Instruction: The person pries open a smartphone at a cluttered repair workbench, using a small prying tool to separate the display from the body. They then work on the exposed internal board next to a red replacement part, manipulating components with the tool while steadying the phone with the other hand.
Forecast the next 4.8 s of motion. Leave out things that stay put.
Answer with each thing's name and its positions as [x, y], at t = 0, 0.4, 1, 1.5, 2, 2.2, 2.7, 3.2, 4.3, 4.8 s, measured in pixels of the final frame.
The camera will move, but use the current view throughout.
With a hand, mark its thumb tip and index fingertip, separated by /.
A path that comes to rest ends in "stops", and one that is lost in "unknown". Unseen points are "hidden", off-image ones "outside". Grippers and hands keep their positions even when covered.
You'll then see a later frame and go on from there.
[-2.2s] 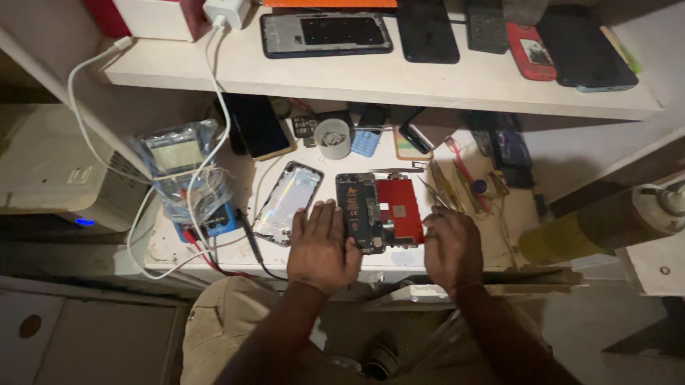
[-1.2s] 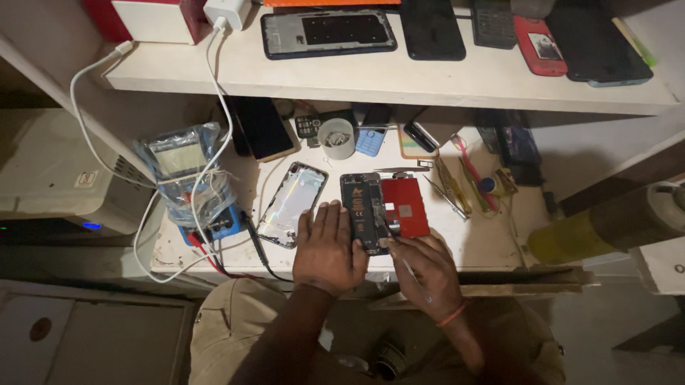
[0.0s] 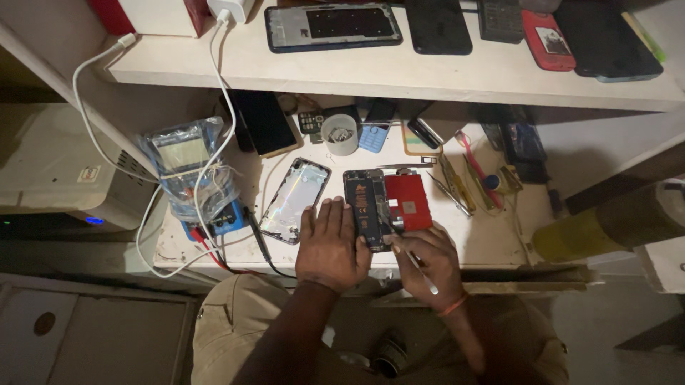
slim metal prying tool: [415, 263] [415, 262] [415, 261] [421, 259] [422, 255] [429, 253] [464, 221] [462, 216] [461, 230] [462, 233]
right hand: [398, 248]/[394, 239] [396, 247]/[392, 240] [395, 246]/[393, 237] [399, 244]/[395, 235] [401, 240]/[399, 230] [407, 238]/[405, 227] [452, 220]/[460, 201] [464, 219]/[460, 199] [454, 222]/[454, 202] [454, 223]/[453, 203]

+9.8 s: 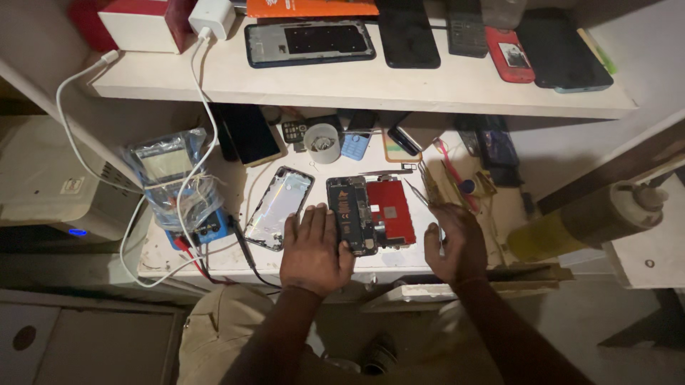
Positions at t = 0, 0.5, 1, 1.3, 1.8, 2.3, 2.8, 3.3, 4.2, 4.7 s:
slim metal prying tool: [441, 236] [441, 235] [442, 218] [443, 219] [443, 228] [439, 234] [439, 234] [439, 234] [436, 234] [433, 237]
left hand: [343, 246]/[326, 213] [343, 246]/[327, 212] [343, 245]/[326, 212] [345, 245]/[327, 211] [344, 247]/[335, 213] [344, 240]/[346, 218] [354, 235]/[357, 218] [356, 234]/[359, 220] [352, 227]/[345, 195] [341, 240]/[330, 209]
right hand: [435, 226]/[433, 208] [435, 226]/[432, 205] [437, 223]/[441, 201] [438, 224]/[440, 203] [435, 225]/[436, 205] [435, 225]/[434, 205] [435, 227]/[434, 204] [435, 226]/[433, 202] [431, 226]/[430, 204] [416, 231]/[418, 218]

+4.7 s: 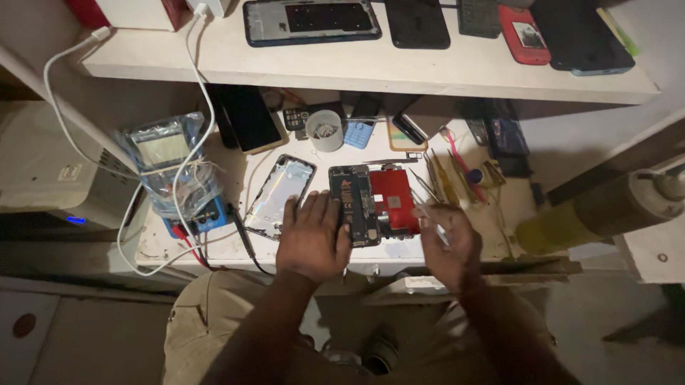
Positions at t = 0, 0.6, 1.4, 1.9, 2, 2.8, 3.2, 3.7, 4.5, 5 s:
slim metal prying tool: [438, 229] [406, 196] [397, 168] [388, 168] [388, 169] [390, 167] [394, 166] [397, 164] [393, 179] [402, 188]
right hand: [420, 222]/[422, 209] [402, 195]/[399, 194] [379, 185]/[383, 185] [373, 186]/[377, 185] [373, 187]/[378, 186] [384, 176]/[385, 176] [384, 170]/[392, 175] [380, 180]/[389, 178] [380, 186]/[384, 188] [397, 185]/[399, 186]

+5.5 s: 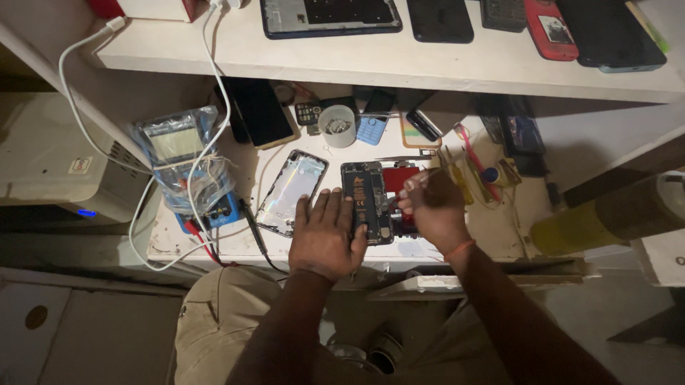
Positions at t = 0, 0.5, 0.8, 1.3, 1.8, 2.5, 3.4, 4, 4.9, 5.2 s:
slim metal prying tool: [415, 186] [411, 175] [405, 173] [410, 188] [421, 186] [427, 187] hidden hidden [415, 250] [412, 254]
right hand: [409, 181]/[408, 184] [396, 183]/[398, 182] [387, 183]/[393, 182] [406, 183]/[407, 185] [409, 186]/[409, 189] [411, 189]/[410, 187] [423, 259]/[405, 243] [470, 284]/[448, 263] [402, 240]/[399, 221] [400, 246]/[397, 228]

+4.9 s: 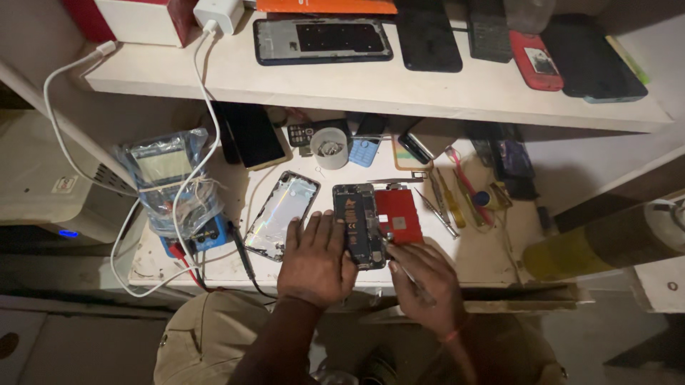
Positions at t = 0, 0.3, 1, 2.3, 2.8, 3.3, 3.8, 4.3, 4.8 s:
slim metal prying tool: [408, 274] [405, 277] [402, 278] [401, 276] [402, 279] [403, 284] [404, 289] [404, 284] [403, 275]

